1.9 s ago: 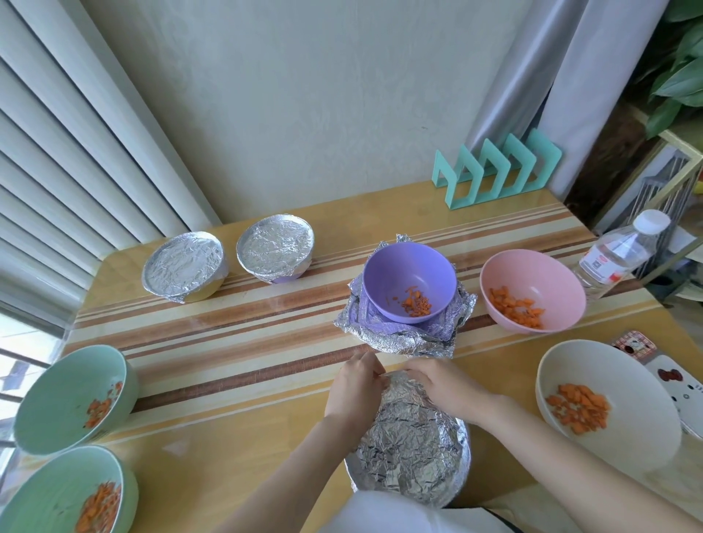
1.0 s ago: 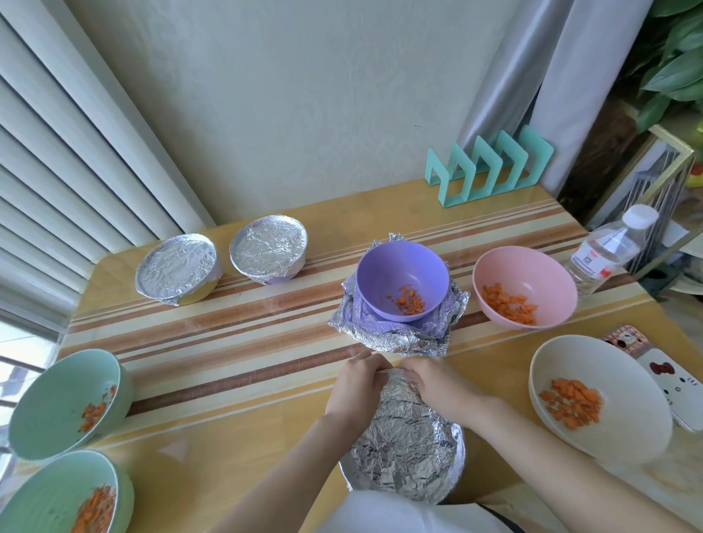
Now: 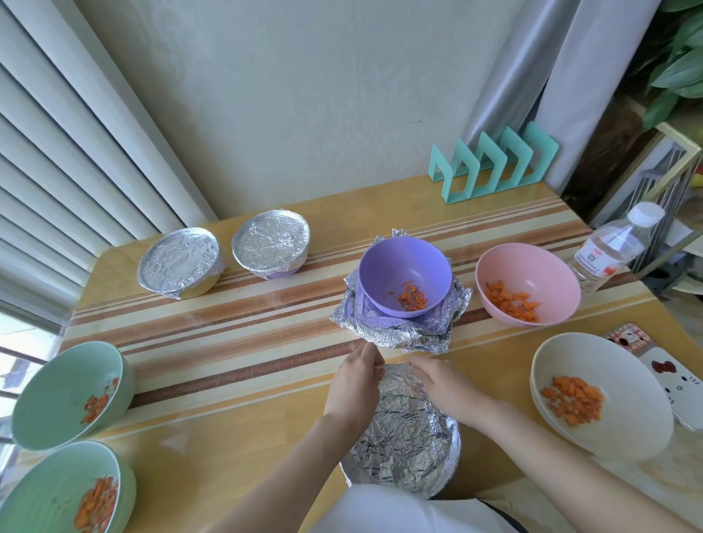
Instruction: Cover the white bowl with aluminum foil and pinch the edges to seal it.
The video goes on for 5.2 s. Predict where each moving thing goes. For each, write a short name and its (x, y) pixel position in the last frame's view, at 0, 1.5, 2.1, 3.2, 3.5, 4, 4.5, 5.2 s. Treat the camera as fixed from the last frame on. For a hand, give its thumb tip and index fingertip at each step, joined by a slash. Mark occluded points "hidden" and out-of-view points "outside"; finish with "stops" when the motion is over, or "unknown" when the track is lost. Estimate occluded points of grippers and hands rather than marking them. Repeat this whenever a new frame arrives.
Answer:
large foil-covered white bowl: (399, 433) (392, 427) (408, 432) (419, 437) stops
left hand: (372, 367)/(378, 367) (365, 364)/(368, 365) (372, 375)/(377, 375) (381, 372)/(384, 359) (382, 376)/(391, 369) (381, 379)/(390, 372) (389, 371)/(396, 367) (390, 369)/(393, 367)
right hand: (415, 368)/(398, 359) (402, 362)/(387, 354) (406, 361)/(391, 359) (406, 368)/(391, 367) (404, 364)/(395, 372) (427, 370)/(400, 358) (428, 368)/(403, 368) (418, 370)/(404, 367)

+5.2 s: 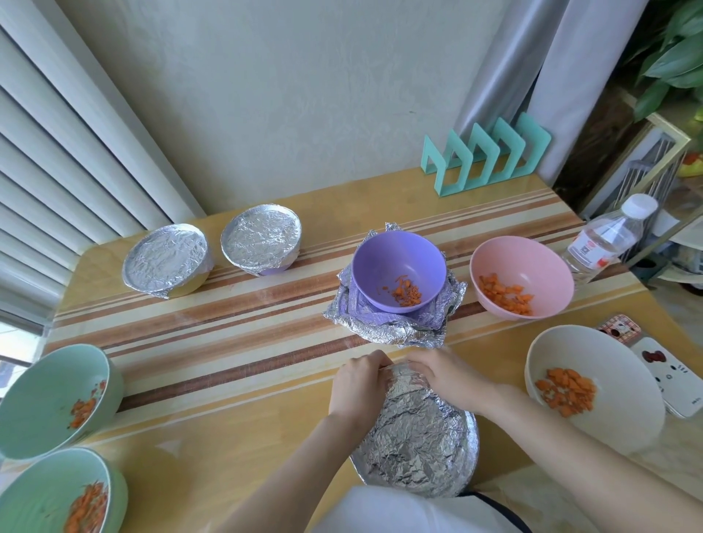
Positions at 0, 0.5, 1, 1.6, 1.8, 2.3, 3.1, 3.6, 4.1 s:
left hand: (386, 366)/(389, 363) (373, 362)/(375, 352) (374, 364)/(372, 370) (366, 375)/(379, 364) (362, 378)/(377, 371) (365, 379)/(374, 372) (360, 376)/(370, 366) (368, 370)/(374, 353) (379, 363)/(387, 354)
right hand: (414, 366)/(400, 363) (413, 355)/(399, 357) (418, 367)/(387, 353) (411, 362)/(392, 363) (397, 367)/(381, 364) (412, 365)/(392, 369) (404, 363)/(391, 357) (407, 359)/(394, 352) (393, 361)/(382, 358)

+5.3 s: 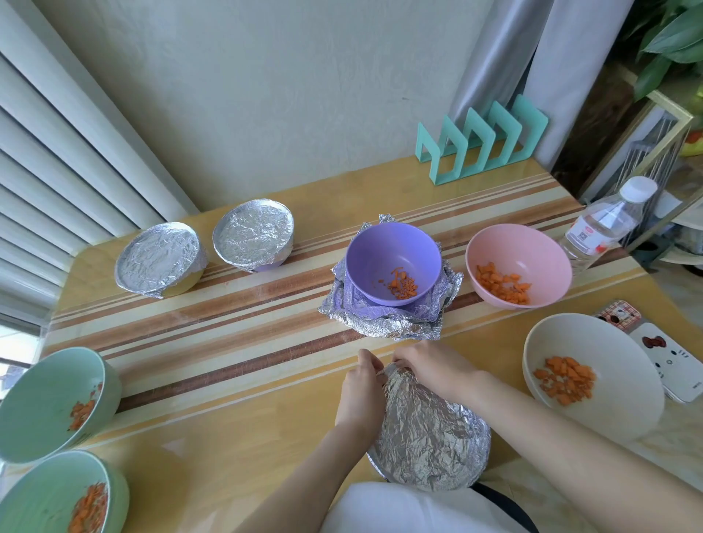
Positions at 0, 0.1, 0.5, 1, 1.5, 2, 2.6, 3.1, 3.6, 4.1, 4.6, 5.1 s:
large foil-covered white bowl: (426, 428) (427, 428) (427, 428) (425, 427) (416, 424) (415, 426) (409, 425) (402, 424) stops
left hand: (376, 373)/(377, 366) (375, 375)/(378, 365) (377, 373)/(382, 371) (373, 377)/(379, 376) (367, 373)/(372, 370) (373, 363)/(380, 360) (361, 364)/(368, 365) (372, 355)/(377, 355) (377, 355)/(380, 353) (375, 353)/(377, 351) (377, 351)/(378, 349) (369, 358)/(370, 357)
right hand: (411, 358)/(397, 366) (411, 360)/(397, 367) (404, 361)/(395, 366) (426, 361)/(402, 353) (410, 355)/(397, 352) (399, 355)/(387, 355) (413, 357)/(400, 351) (399, 357)/(382, 352) (415, 365)/(390, 356) (419, 366)/(393, 353) (401, 355)/(381, 351) (395, 358)/(385, 358)

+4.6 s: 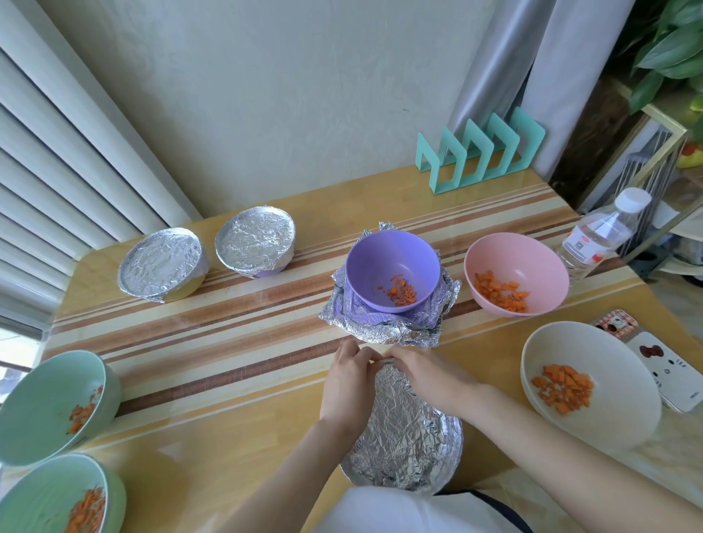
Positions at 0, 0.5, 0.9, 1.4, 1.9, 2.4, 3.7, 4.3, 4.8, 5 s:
left hand: (376, 357)/(377, 355) (368, 364)/(369, 363) (365, 361)/(364, 361) (366, 362)/(371, 364) (359, 362)/(362, 368) (348, 367)/(350, 371) (363, 363)/(369, 346) (367, 363)/(377, 351) (368, 366)/(373, 364) (364, 364)/(371, 363)
right hand: (400, 361)/(380, 358) (394, 364)/(384, 364) (407, 367)/(386, 357) (392, 360)/(371, 356) (381, 357)/(365, 352) (397, 353)/(383, 347) (393, 356)/(376, 353) (414, 367)/(382, 351) (401, 363)/(376, 358) (395, 359)/(366, 355)

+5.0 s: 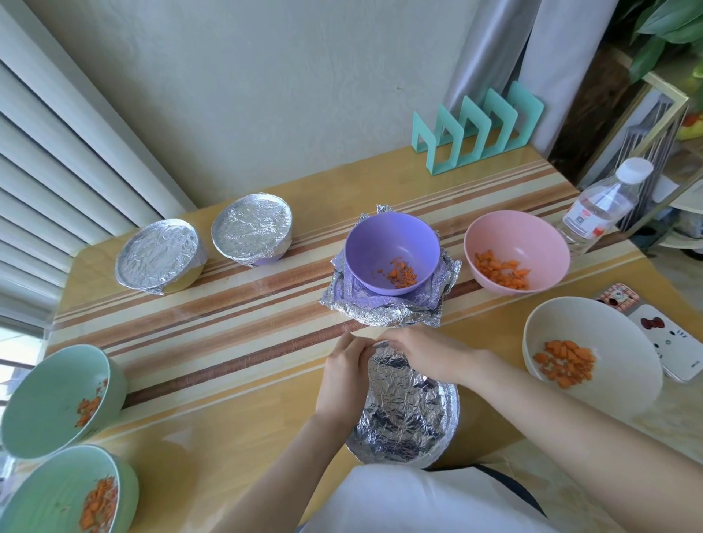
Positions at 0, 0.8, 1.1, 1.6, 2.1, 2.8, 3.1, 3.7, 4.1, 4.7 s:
large foil-covered white bowl: (401, 407) (395, 404) (391, 403) (391, 401) (387, 401) (376, 404) (379, 409) stops
left hand: (367, 346)/(374, 345) (353, 349)/(361, 354) (343, 353)/(352, 357) (340, 355)/(349, 359) (335, 357)/(345, 361) (346, 342)/(355, 341) (353, 346)/(359, 345) (364, 351)/(361, 343) (359, 349)/(358, 344) (342, 351)/(347, 354)
right hand: (397, 340)/(368, 338) (401, 342)/(383, 330) (405, 343)/(385, 331) (405, 342)/(389, 329) (408, 345)/(393, 330) (384, 342)/(370, 330) (398, 349)/(369, 337) (383, 349)/(373, 335) (390, 351)/(380, 341) (397, 356)/(383, 339)

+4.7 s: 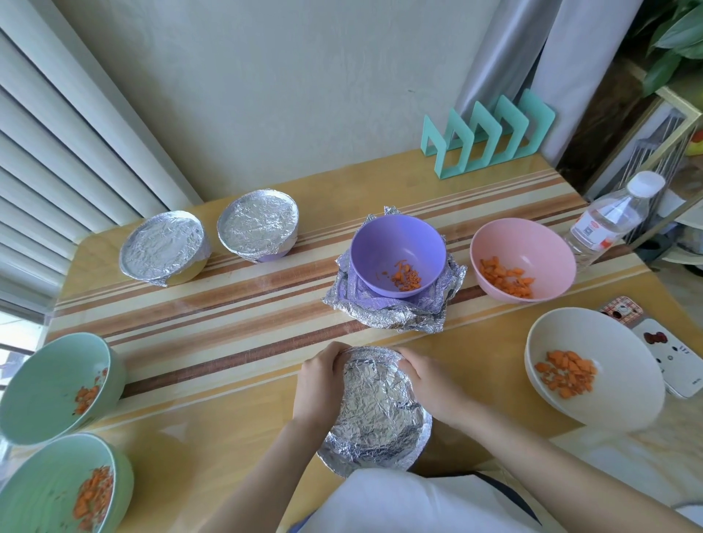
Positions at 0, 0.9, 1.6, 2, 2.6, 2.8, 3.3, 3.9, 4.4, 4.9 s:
left hand: (344, 351)/(349, 355) (340, 356)/(345, 356) (351, 357)/(356, 356) (352, 357)/(355, 360) (353, 357)/(359, 359) (357, 358)/(359, 359) (359, 356)/(361, 349) (350, 351)/(356, 347) (343, 353)/(354, 343) (346, 342)/(353, 332)
right hand: (399, 359)/(385, 341) (388, 353)/(372, 335) (382, 355)/(365, 338) (384, 355)/(363, 339) (380, 355)/(360, 339) (386, 357)/(362, 341) (393, 357)/(376, 339) (400, 358)/(380, 340) (405, 365)/(392, 356) (394, 343)/(361, 321)

